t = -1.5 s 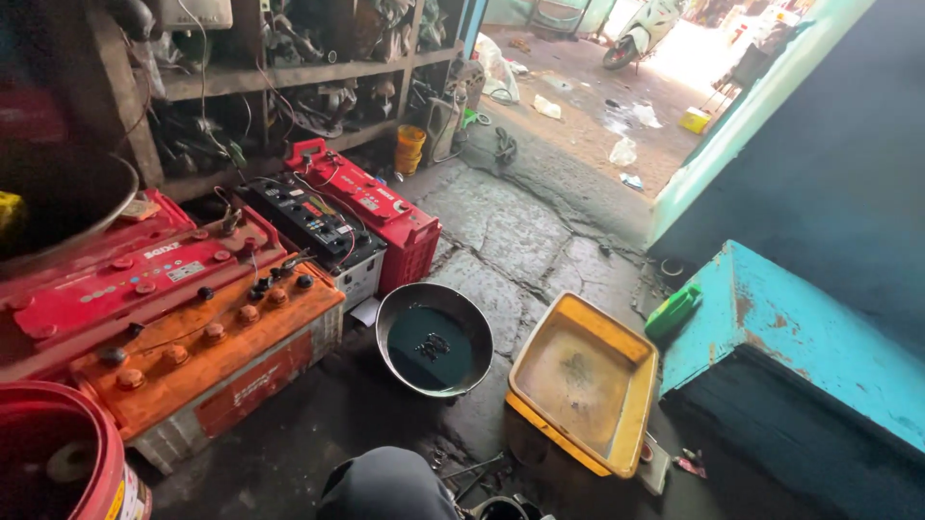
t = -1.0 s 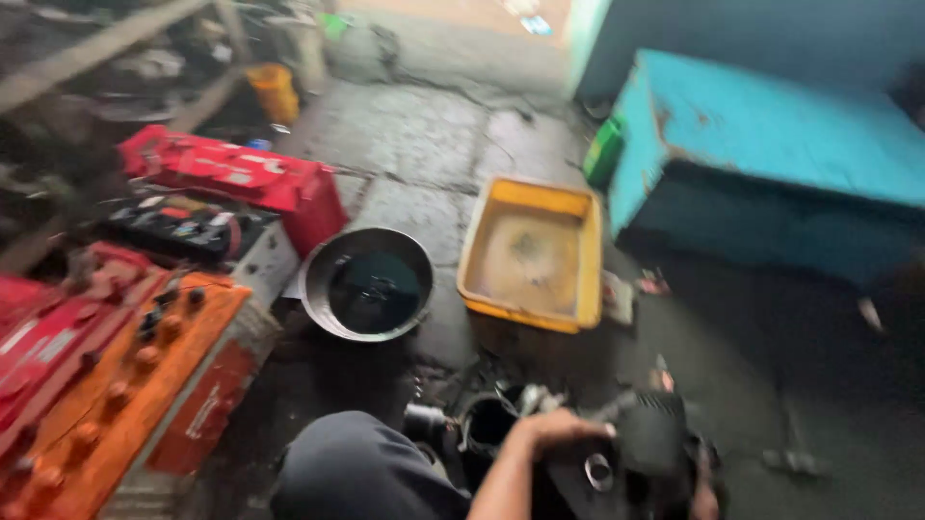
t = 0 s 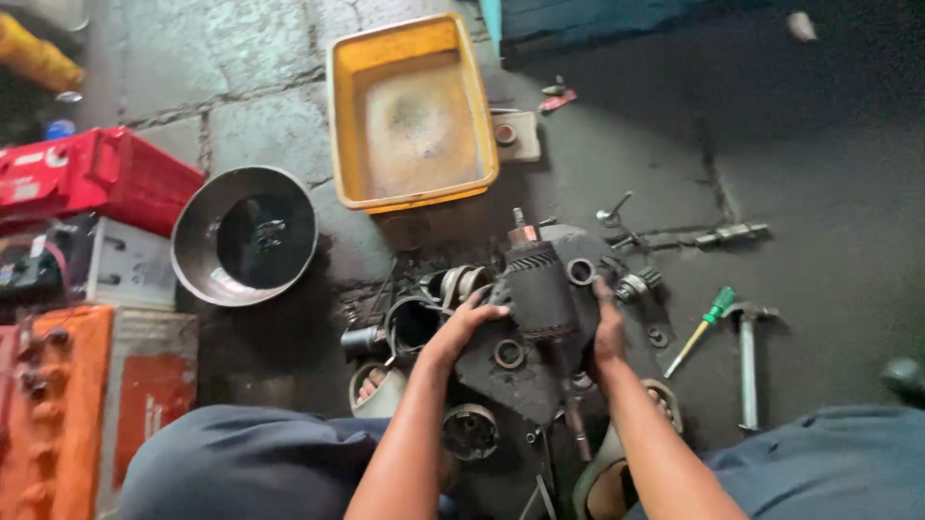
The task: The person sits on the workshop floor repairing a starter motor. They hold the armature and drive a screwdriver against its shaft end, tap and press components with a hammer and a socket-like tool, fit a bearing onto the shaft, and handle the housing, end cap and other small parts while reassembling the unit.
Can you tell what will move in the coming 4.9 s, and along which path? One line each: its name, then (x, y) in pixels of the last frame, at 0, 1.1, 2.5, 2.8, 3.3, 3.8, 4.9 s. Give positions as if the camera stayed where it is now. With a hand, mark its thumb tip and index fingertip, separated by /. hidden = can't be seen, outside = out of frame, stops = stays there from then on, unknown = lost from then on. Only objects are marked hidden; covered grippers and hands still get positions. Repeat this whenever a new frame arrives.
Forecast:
pitted grey metal block: (523, 335) (539, 312) (595, 281) (613, 281) (602, 256) (642, 275) (635, 273)
starter armature with shaft: (542, 300) (599, 245) (793, 359) stops
thin metal ring: (509, 354) (537, 349) (588, 329) (609, 328) (605, 308) (635, 324) (628, 317)
thick metal sleeve: (581, 272) hidden (601, 223) (622, 221) (620, 203) (663, 223) (641, 217)
left hand: (501, 310)/(491, 290) (513, 309)/(506, 289) (561, 298)/(533, 272) (580, 298)/(543, 275) (580, 282)/(536, 254) (531, 342)/(494, 304) (309, 231)/(278, 201)
right hand: (606, 286)/(583, 278) (581, 283)/(627, 202) (614, 264)/(604, 269) (639, 249)/(617, 269) (631, 232)/(665, 215) (670, 240)/(702, 195) (511, 307)/(514, 279)

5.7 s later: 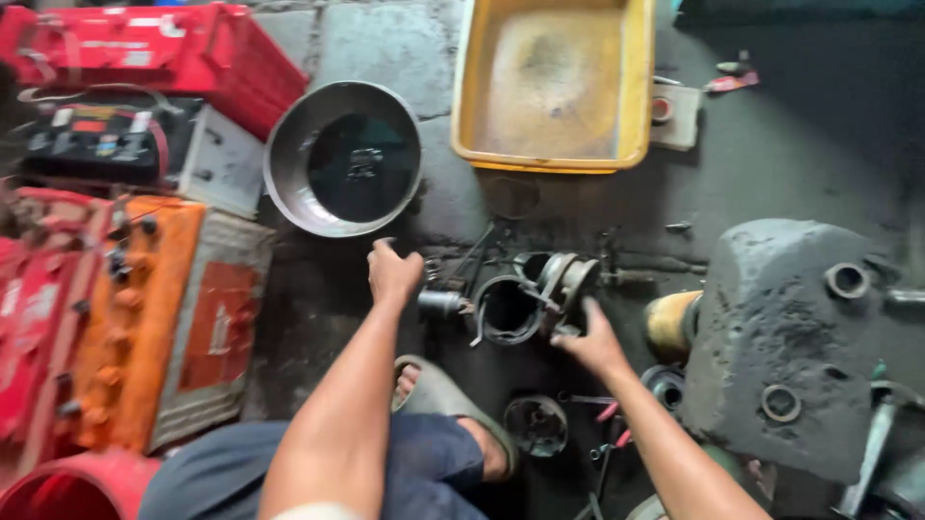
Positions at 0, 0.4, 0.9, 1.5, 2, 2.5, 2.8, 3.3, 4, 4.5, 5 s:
cylindrical starter field housing: (509, 309) (506, 302) (440, 306) (360, 305) (344, 289) (325, 269) stops
cast metal starter nose housing: (565, 289) (555, 286) (498, 298) (419, 290) (400, 267) stops
handful of small screws and nuts: hidden hidden hidden hidden (494, 216) (490, 210) (507, 211) (519, 224) (512, 218) (563, 109) (552, 106)
left hand: (425, 259)/(399, 242) (500, 318)/(518, 275) (423, 311)/(445, 276) (351, 309)/(370, 280) (343, 293)/(359, 245) (352, 307)/(322, 231) (372, 301)/(343, 220) (393, 307)/(366, 217) (408, 303)/(384, 213) (421, 292)/(396, 210) (417, 305)/(395, 215)
right hand: (558, 334)/(584, 296) (546, 338)/(580, 295) (478, 351)/(518, 310) (398, 357)/(434, 302) (500, 211)/(502, 201) (496, 208)/(498, 198) (508, 201)/(509, 199) (522, 211)/(519, 215) (522, 208)/(518, 213) (569, 103)/(568, 105) (668, 185)/(671, 183)

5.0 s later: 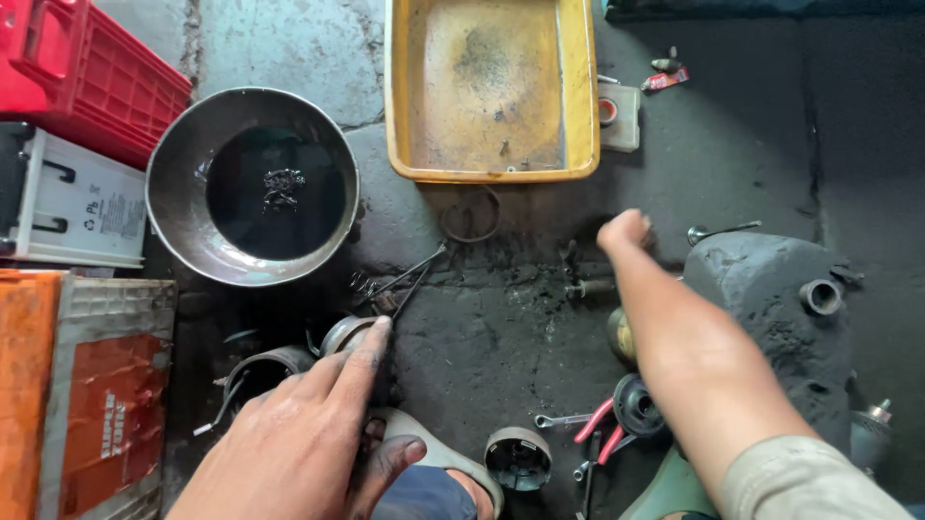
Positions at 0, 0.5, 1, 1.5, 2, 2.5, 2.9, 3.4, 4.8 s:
round metal end cap: (517, 459) (517, 459) (517, 459) (517, 459) (511, 441) (485, 361) stops
short steel plunger pin: (590, 289) (590, 289) (558, 295) (524, 301) (489, 294) stops
small metal washers: hidden hidden hidden hidden hidden hidden (688, 332) (684, 349) (721, 372)
left hand: (407, 446)/(363, 317) (416, 452)/(382, 305) (428, 458)/(386, 315) (435, 468)/(399, 329) (441, 506)/(417, 356) (480, 492)/(473, 343) (351, 366)/(366, 283) (377, 349)/(378, 264) (405, 376)/(404, 282)
right hand: (631, 214)/(633, 211) (611, 124)/(626, 116) (556, 279)/(581, 260) (519, 303)/(527, 283) (523, 430)/(527, 402) (545, 440)/(549, 433) (648, 347)/(652, 342) (686, 354)/(688, 347) (733, 349)/(731, 359)

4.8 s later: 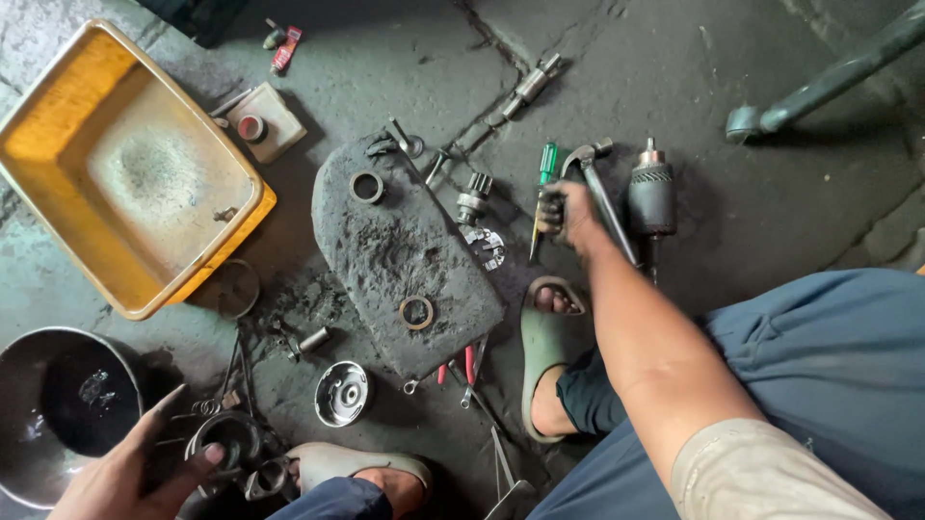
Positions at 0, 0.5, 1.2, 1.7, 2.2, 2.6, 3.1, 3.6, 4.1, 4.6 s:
thin metal ring: (416, 312) (416, 312) (416, 312) (416, 312) (416, 312) (416, 312) (408, 280) (454, 256) (497, 233) (539, 210)
small metal washers: (549, 212) (540, 222) (408, 86) (223, 202) (212, 222) (212, 222) hidden hidden hidden hidden
left hand: (215, 456)/(176, 393) (208, 453)/(167, 382) (237, 504)/(184, 423) (240, 474)/(215, 443) unknown
right hand: (542, 188)/(548, 196) (543, 199)/(530, 206) (398, 2)/(399, 71) (229, 202)/(228, 202) (220, 163)/(221, 160) (258, 96)/(258, 82) (440, 271)/(420, 244) (595, 60)/(601, 34) (629, 138)/(622, 130) (509, 171)/(534, 150)

